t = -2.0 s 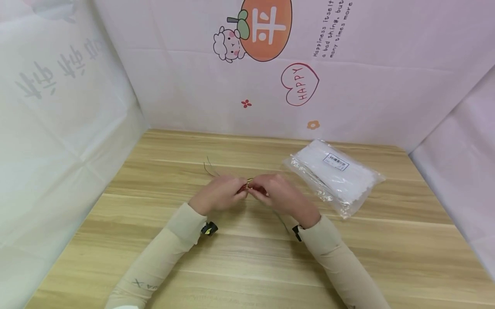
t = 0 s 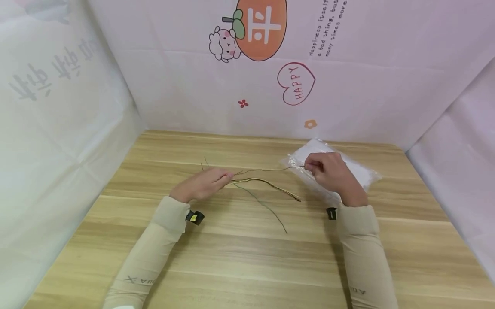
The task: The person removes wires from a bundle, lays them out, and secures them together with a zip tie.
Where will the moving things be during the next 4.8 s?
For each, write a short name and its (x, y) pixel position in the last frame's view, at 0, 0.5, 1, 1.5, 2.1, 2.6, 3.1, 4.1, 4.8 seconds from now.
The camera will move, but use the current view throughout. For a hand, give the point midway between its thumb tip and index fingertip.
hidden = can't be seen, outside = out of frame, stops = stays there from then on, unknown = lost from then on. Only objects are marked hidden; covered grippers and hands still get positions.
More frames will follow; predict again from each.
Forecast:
brown wire: (268, 170) (267, 171) (270, 171) (264, 169) (257, 176) (256, 172) stops
left hand: (232, 181) (221, 183) (220, 183) (214, 176) (205, 178) (198, 181) (214, 184) (244, 197) (249, 197)
right hand: (314, 168) (316, 169) (324, 169) (323, 171) (314, 180) (303, 187) (291, 186) (248, 197) (253, 192)

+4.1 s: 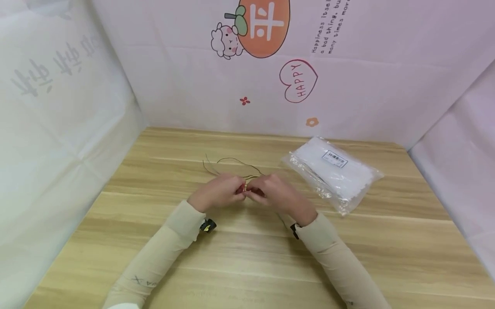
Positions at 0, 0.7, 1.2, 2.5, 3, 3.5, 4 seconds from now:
orange wire: hidden hidden (250, 184) (255, 175) (262, 173) (260, 171) (256, 171)
left hand: (246, 195) (251, 195) (244, 192) (235, 188) (233, 185) (225, 181) (220, 178)
right hand: (250, 194) (255, 190) (263, 185) (279, 174) (298, 169) (305, 167) (301, 171)

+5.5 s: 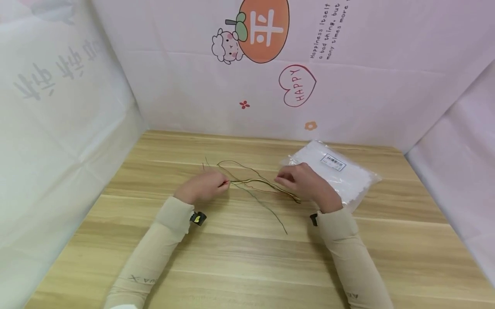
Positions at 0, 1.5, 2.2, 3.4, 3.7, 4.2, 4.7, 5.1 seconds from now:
orange wire: hidden (252, 189) (258, 181) (267, 174) (266, 173) (260, 173) stops
left hand: (227, 186) (243, 196) (239, 191) (235, 185) (232, 183) (226, 175) (216, 179) (218, 175)
right hand: (281, 182) (264, 191) (281, 181) (304, 170) (308, 171) stops

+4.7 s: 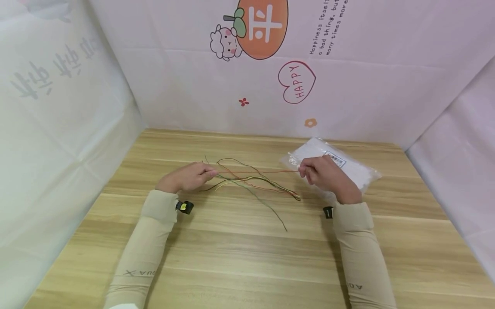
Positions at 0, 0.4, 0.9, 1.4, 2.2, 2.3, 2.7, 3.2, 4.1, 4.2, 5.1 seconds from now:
orange wire: (258, 173) (257, 171) (255, 171) (252, 172) (249, 178) stops
left hand: (215, 177) (218, 173) (207, 173) (202, 175) (204, 178) (203, 178) (204, 176) (219, 179) (242, 197) (244, 198) (253, 198)
right hand: (307, 171) (309, 172) (311, 173) (310, 175) (303, 182) (302, 183) (300, 185) (289, 183) (251, 190) (250, 190) (254, 191)

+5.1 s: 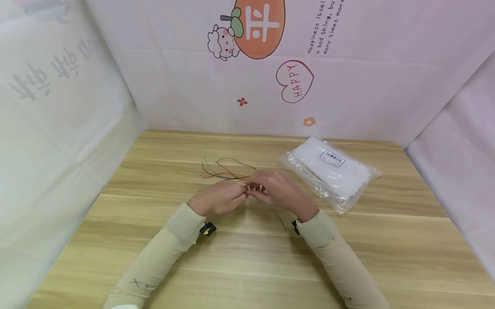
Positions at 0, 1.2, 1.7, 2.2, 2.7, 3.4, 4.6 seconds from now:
orange wire: hidden (253, 181) (260, 175) (263, 170) (257, 171) (255, 174) (239, 168)
left hand: (251, 197) (243, 189) (242, 184) (232, 180) (221, 178) (209, 175) (221, 184)
right hand: (252, 191) (268, 181) (286, 170) (300, 166) (302, 169) (302, 173) (285, 182)

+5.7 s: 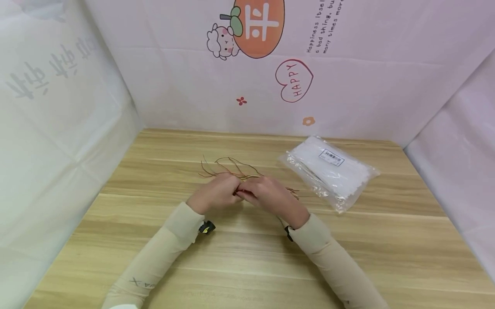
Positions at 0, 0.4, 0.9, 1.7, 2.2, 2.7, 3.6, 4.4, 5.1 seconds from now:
yellow wire: hidden hidden (245, 185) (261, 173) (261, 174) (257, 171) (250, 170) (247, 177) (252, 180)
left hand: (244, 196) (243, 195) (243, 193) (244, 185) (242, 183) (219, 178) (212, 173) (213, 177) (232, 175)
right hand: (242, 194) (251, 193) (254, 188) (284, 170) (289, 171) (309, 168) (299, 173) (286, 184) (299, 176)

